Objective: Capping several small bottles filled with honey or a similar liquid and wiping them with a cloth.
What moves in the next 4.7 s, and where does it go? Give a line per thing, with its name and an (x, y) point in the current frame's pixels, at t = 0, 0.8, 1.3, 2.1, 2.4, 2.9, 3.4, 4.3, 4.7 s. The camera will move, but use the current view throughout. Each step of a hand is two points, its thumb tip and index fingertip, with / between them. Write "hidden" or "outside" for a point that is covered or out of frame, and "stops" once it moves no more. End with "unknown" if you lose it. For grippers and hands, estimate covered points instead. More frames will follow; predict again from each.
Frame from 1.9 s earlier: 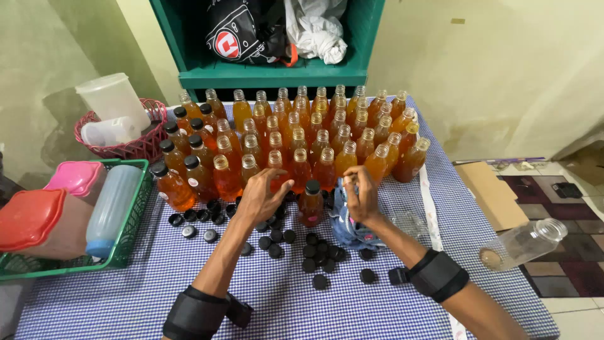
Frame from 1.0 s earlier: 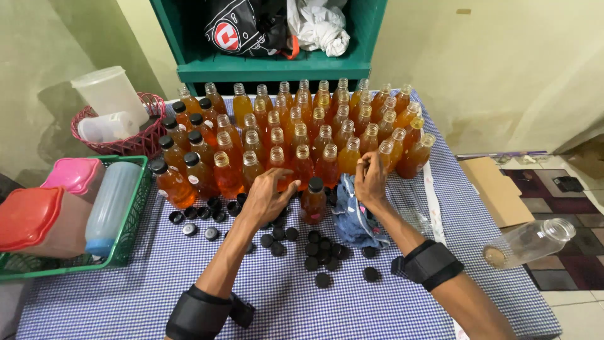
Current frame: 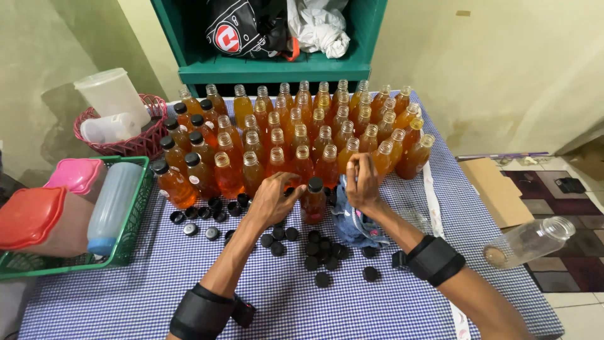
left hand: (305, 187)/(295, 177) (306, 186)/(296, 177) (296, 190)/(298, 182) (296, 193)/(286, 190) (293, 191)/(285, 188) (283, 182)/(275, 175) (264, 166)/(267, 157) (264, 166)/(265, 165) (263, 168)/(264, 165)
right hand: (351, 163)/(351, 161) (358, 165)/(351, 169) (351, 164)/(348, 167) (340, 164)/(346, 164) (347, 165)/(354, 162) (367, 181)/(375, 178) (406, 188)/(414, 178) (445, 201)/(448, 192) (441, 203)/(444, 192)

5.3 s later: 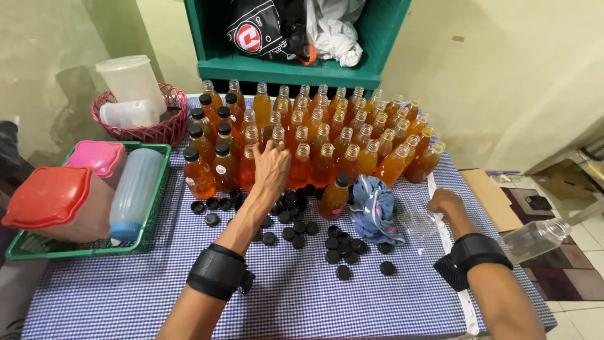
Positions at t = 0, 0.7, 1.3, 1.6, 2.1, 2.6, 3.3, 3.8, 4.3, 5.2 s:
left hand: (282, 162)/(283, 161) (279, 160)/(281, 159) (277, 160)/(279, 160) (277, 160)/(279, 159) (278, 161)/(280, 160) (279, 161)/(280, 159) (278, 162)/(280, 158) (291, 166)/(296, 148) (338, 189)/(339, 168) (330, 185)/(342, 175)
right hand: (432, 206)/(437, 200) (439, 202)/(436, 197) (441, 209)/(444, 194) (444, 209)/(444, 200) (434, 217)/(438, 200) (438, 218)/(441, 187) (424, 188)/(421, 186) (352, 198)/(355, 181) (342, 201)/(354, 185) (338, 201)/(353, 189)

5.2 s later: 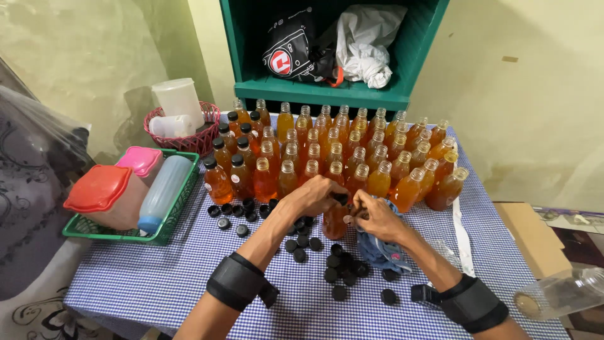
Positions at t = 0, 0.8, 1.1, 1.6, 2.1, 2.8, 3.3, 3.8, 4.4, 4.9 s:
left hand: (335, 203)/(348, 195) (329, 205)/(352, 198) (332, 211)/(351, 198) (332, 211)/(351, 198) (336, 217)/(351, 197) (330, 213)/(352, 199) (328, 212)/(352, 196) (328, 212)/(351, 193) (343, 215)/(350, 188) (343, 211)/(346, 190)
right hand: (342, 220)/(359, 209) (353, 218)/(367, 209) (346, 217)/(365, 211) (345, 216)/(363, 209) (349, 215)/(360, 211) (342, 220)/(359, 214) (316, 243)/(339, 251) (358, 215)/(358, 222) (365, 196)/(363, 200) (362, 194)/(362, 199)

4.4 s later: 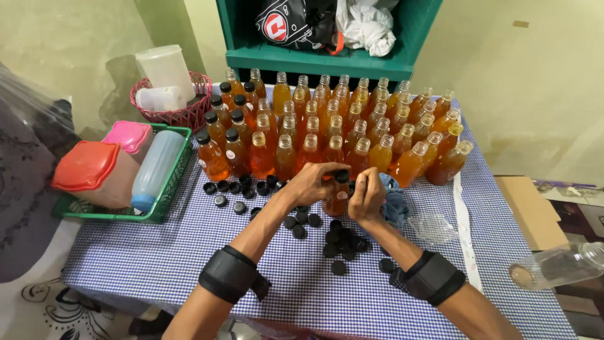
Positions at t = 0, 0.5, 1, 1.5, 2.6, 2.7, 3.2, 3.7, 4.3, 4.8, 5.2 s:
blue patterned cloth: (391, 201) (391, 201) (391, 201) (391, 201) (391, 201) (361, 256) (367, 233) (351, 232) (352, 230) (357, 233) (358, 234)
left hand: (341, 195)/(348, 166) (341, 190)/(344, 168) (336, 187)/(344, 171) (317, 184)/(331, 158) (324, 201)/(327, 178) (326, 202)/(328, 178) (339, 199)/(329, 181) (340, 203)/(333, 190) (341, 203)/(335, 188) (339, 203)/(333, 191) (339, 204)/(339, 190)
right hand: (363, 174)/(361, 178) (360, 172)/(360, 177) (358, 167)/(358, 171) (331, 171)/(337, 167) (353, 221)/(365, 186) (355, 226)/(366, 195) (368, 185)/(370, 184) (359, 184)/(352, 178) (363, 189)/(354, 180) (359, 190)/(352, 181) (358, 190)/(355, 184)

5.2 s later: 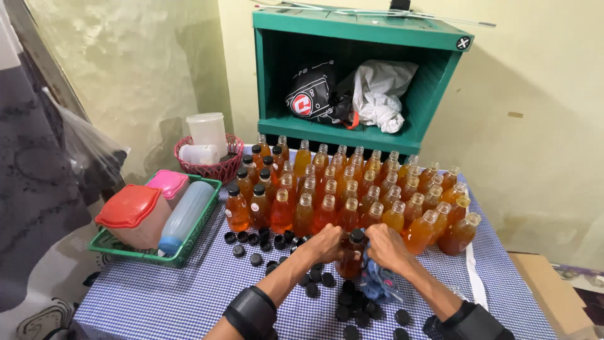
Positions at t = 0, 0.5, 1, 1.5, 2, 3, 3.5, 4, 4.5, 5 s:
black-capped honey bottle: (351, 255) (351, 255) (352, 256) (353, 257) (352, 255) (348, 259) (351, 257) (350, 253) (334, 207) (311, 159)
blue patterned cloth: (378, 277) (378, 276) (377, 277) (378, 278) (378, 279) (395, 252) (395, 252) (395, 252) (375, 263) (359, 265)
small round sticker: hidden hidden hidden (358, 257) (357, 255) (355, 255) (355, 255) (352, 250) (332, 201) (310, 152)
left hand: (357, 257)/(357, 244) (357, 258)/(352, 246) (357, 257)/(353, 245) (358, 258)/(355, 244) (357, 257)/(356, 244) (351, 251)/(354, 232) (361, 247)/(361, 226) (355, 240)/(355, 223) (339, 186)/(335, 175) (319, 135)/(316, 126)
right hand: (374, 245)/(372, 240) (375, 244)/(366, 236) (376, 246)/(375, 236) (374, 250)/(373, 242) (370, 259)/(371, 238) (354, 240)/(345, 227) (366, 213)/(363, 198) (358, 225)/(359, 215) (362, 234)/(369, 219) (360, 255)/(368, 235)

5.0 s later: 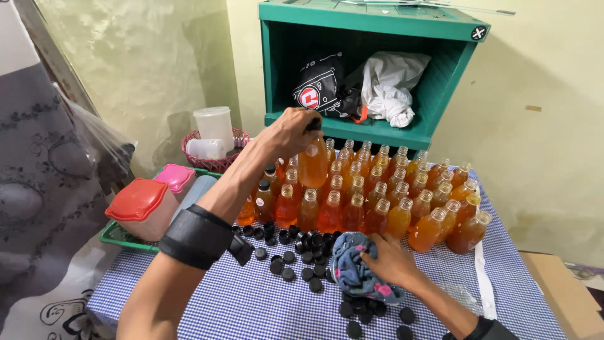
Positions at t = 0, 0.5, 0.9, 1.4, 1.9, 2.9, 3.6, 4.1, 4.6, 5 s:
black-capped honey bottle: (312, 157) (303, 129) (302, 134) (307, 155) (302, 160) (303, 165) (308, 156) stops
blue patterned cloth: (360, 267) (357, 265) (357, 257) (356, 254) (364, 231) (375, 231) (370, 264) stops
small round sticker: (311, 150) (302, 122) hidden hidden hidden hidden hidden hidden hidden hidden
left hand: (321, 133)/(318, 123) (309, 108)/(305, 103) (306, 116)/(306, 111) (310, 143)/(310, 135) (304, 155)/(303, 147) (310, 152)/(310, 135) (299, 172)/(295, 156) (293, 179)/(283, 159) stops
right hand: (362, 255)/(371, 236) (367, 253)/(378, 239) (362, 250)/(371, 236) (351, 251)/(356, 234) (337, 253)/(342, 249) (337, 260)/(339, 260) (340, 248)/(337, 233) (349, 233)/(349, 208) (356, 228)/(358, 204) (363, 227)/(367, 204)

